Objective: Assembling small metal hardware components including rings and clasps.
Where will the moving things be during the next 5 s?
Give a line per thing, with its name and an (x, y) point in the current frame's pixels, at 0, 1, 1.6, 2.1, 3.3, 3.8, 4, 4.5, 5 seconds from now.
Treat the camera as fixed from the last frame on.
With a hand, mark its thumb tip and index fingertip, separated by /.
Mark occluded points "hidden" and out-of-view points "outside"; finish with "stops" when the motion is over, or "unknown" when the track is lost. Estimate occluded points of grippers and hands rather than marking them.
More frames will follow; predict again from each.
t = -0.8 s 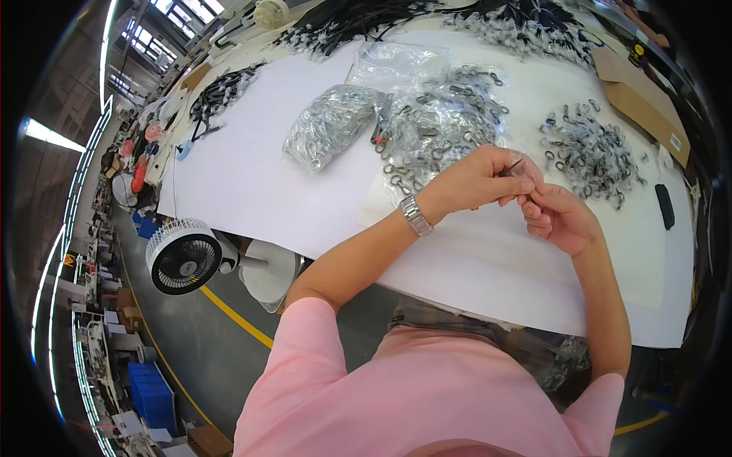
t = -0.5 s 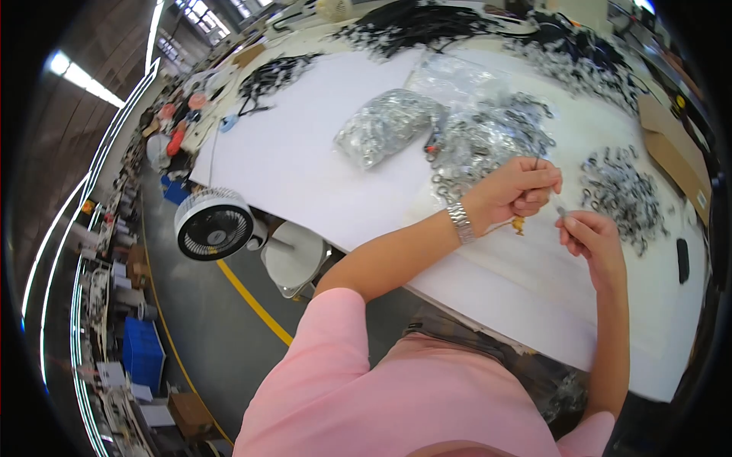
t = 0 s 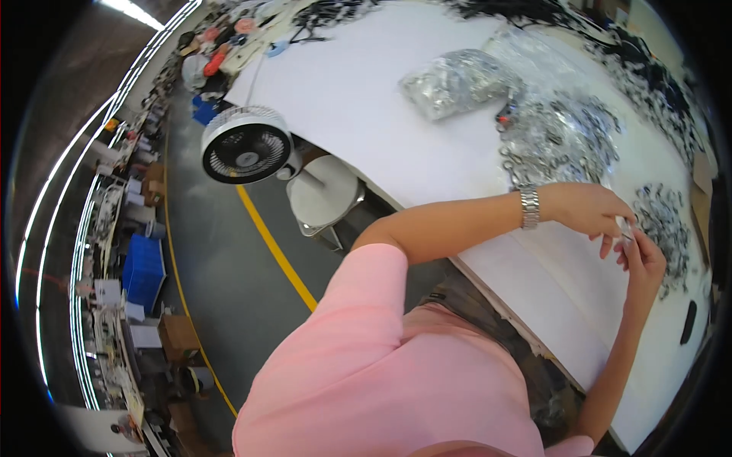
small pointed tool with yellow handle: hidden hidden (583, 188) (547, 208) (553, 166) (562, 173) (566, 177) (574, 184) (576, 182)
metal swivel clasp in clear plastic wrap: (624, 228) (618, 215) (618, 213) (616, 213) hidden hidden hidden hidden hidden
metal swivel clasp in clear plastic wrap: hidden hidden hidden hidden hidden (584, 205) (591, 203) (601, 195) (608, 206)
left hand: (619, 228)/(623, 233) (615, 222)/(625, 220) (610, 184)/(617, 191) (609, 219)/(614, 226) (592, 123)/(599, 136) (594, 137)/(597, 148) (596, 175)/(586, 173) (605, 181)/(600, 187) (606, 186)/(600, 189)
right hand: (628, 232)/(623, 225) (621, 225)/(620, 219) (620, 224)/(613, 227) (621, 223)/(608, 234) (606, 207)/(607, 193) (597, 198)/(596, 200) (609, 196)/(602, 197) (613, 200)/(605, 199) (618, 204)/(611, 204)

